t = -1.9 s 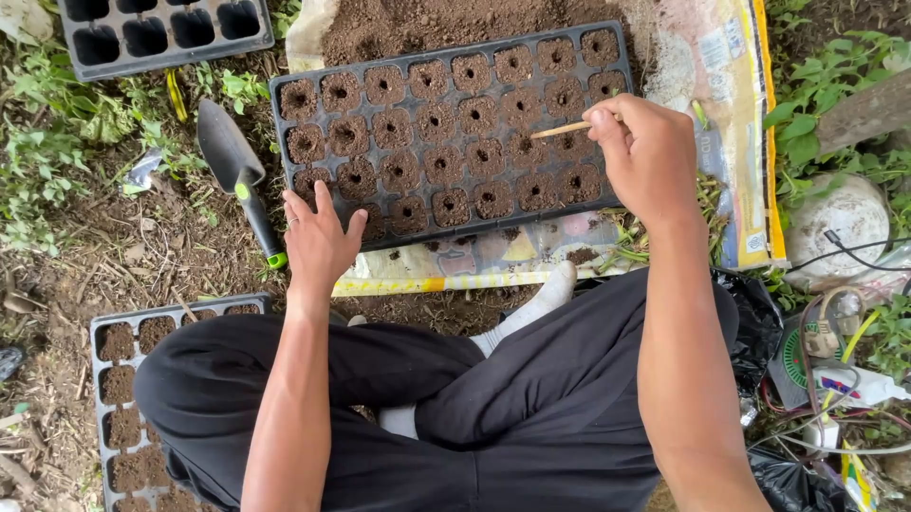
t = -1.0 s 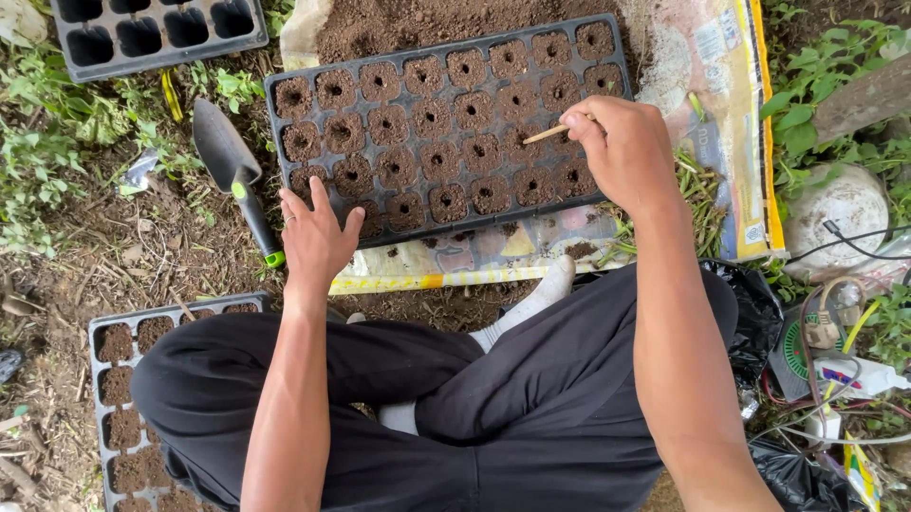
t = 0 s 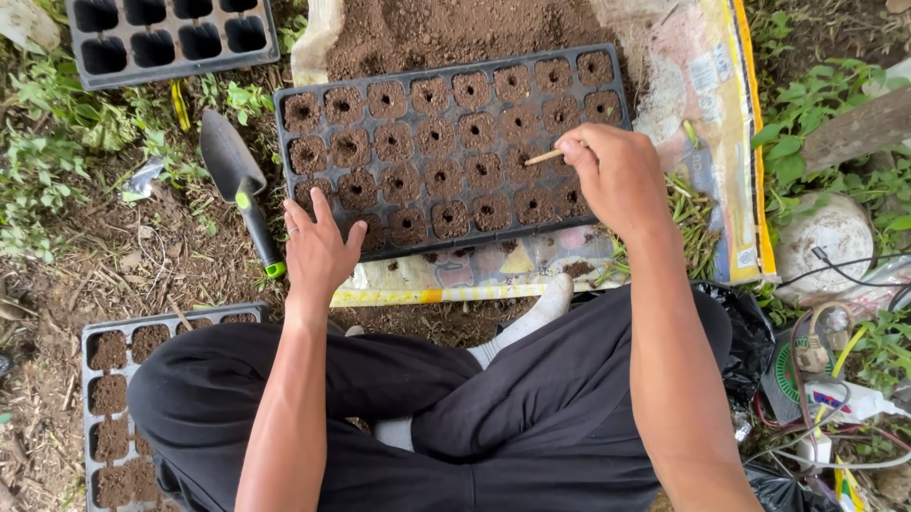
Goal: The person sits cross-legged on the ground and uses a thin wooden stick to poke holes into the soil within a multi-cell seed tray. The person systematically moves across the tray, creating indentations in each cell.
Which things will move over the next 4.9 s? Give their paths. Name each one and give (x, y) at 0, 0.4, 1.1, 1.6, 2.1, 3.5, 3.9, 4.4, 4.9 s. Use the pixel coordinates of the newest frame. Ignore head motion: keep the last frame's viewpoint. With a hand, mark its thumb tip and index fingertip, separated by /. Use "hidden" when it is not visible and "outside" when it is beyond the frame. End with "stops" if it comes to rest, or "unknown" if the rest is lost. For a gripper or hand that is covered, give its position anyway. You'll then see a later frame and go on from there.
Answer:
thin wooden stick: (555, 152) (558, 157) (550, 129) (548, 148) stops
left hand: (361, 222)/(312, 191) (367, 252)/(309, 191) stops
right hand: (566, 135)/(562, 154) (581, 125)/(573, 145) (570, 117)/(566, 119) (564, 126)/(565, 134) (567, 130)/(566, 135) (559, 140)/(557, 142) stops

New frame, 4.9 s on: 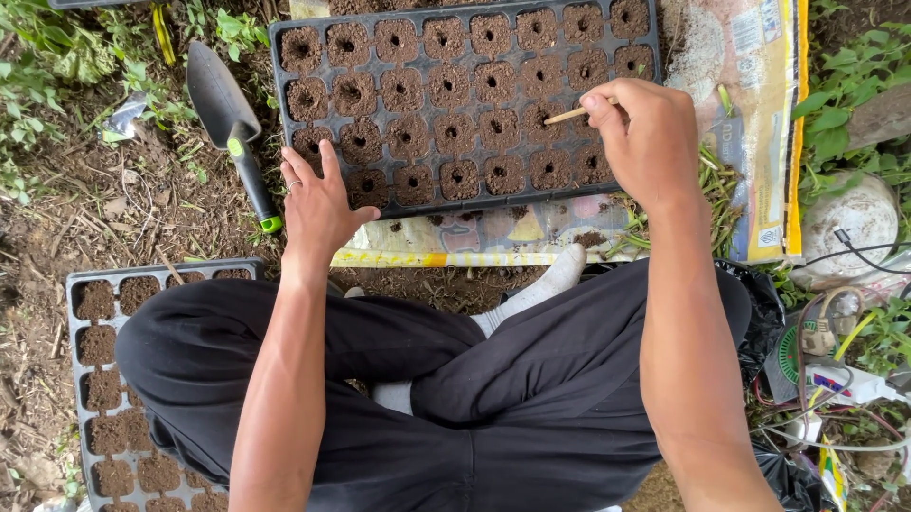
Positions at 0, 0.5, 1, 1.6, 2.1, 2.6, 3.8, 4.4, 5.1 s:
thin wooden stick: (578, 112) (595, 106) (587, 100) (589, 95) (584, 98) (581, 100) (579, 106) (571, 107) (576, 101)
right hand: (592, 98)/(589, 96) (624, 96)/(614, 93) (614, 91)/(607, 84) (615, 90)/(607, 81) (605, 91)/(597, 87) (599, 89)/(595, 90) stops

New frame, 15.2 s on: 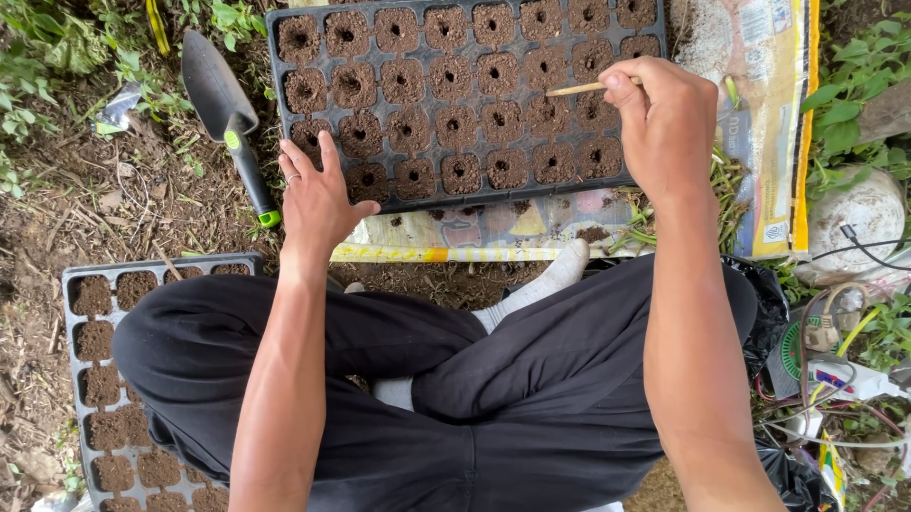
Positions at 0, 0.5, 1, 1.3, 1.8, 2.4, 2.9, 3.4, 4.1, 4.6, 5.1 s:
thin wooden stick: (591, 87) (592, 84) (593, 82) (594, 83) (599, 81) (597, 74) (596, 78) (598, 76) (642, 65) (641, 65) (630, 76)
right hand: (609, 76)/(606, 73) (612, 71)/(609, 69) (615, 73)/(611, 69) (613, 73)/(610, 70) (624, 70)/(618, 67) (619, 67)/(613, 64) (616, 69)/(610, 66) (617, 68)/(613, 63) (677, 56)/(665, 53) (674, 56)/(662, 54) (659, 63)/(651, 62)

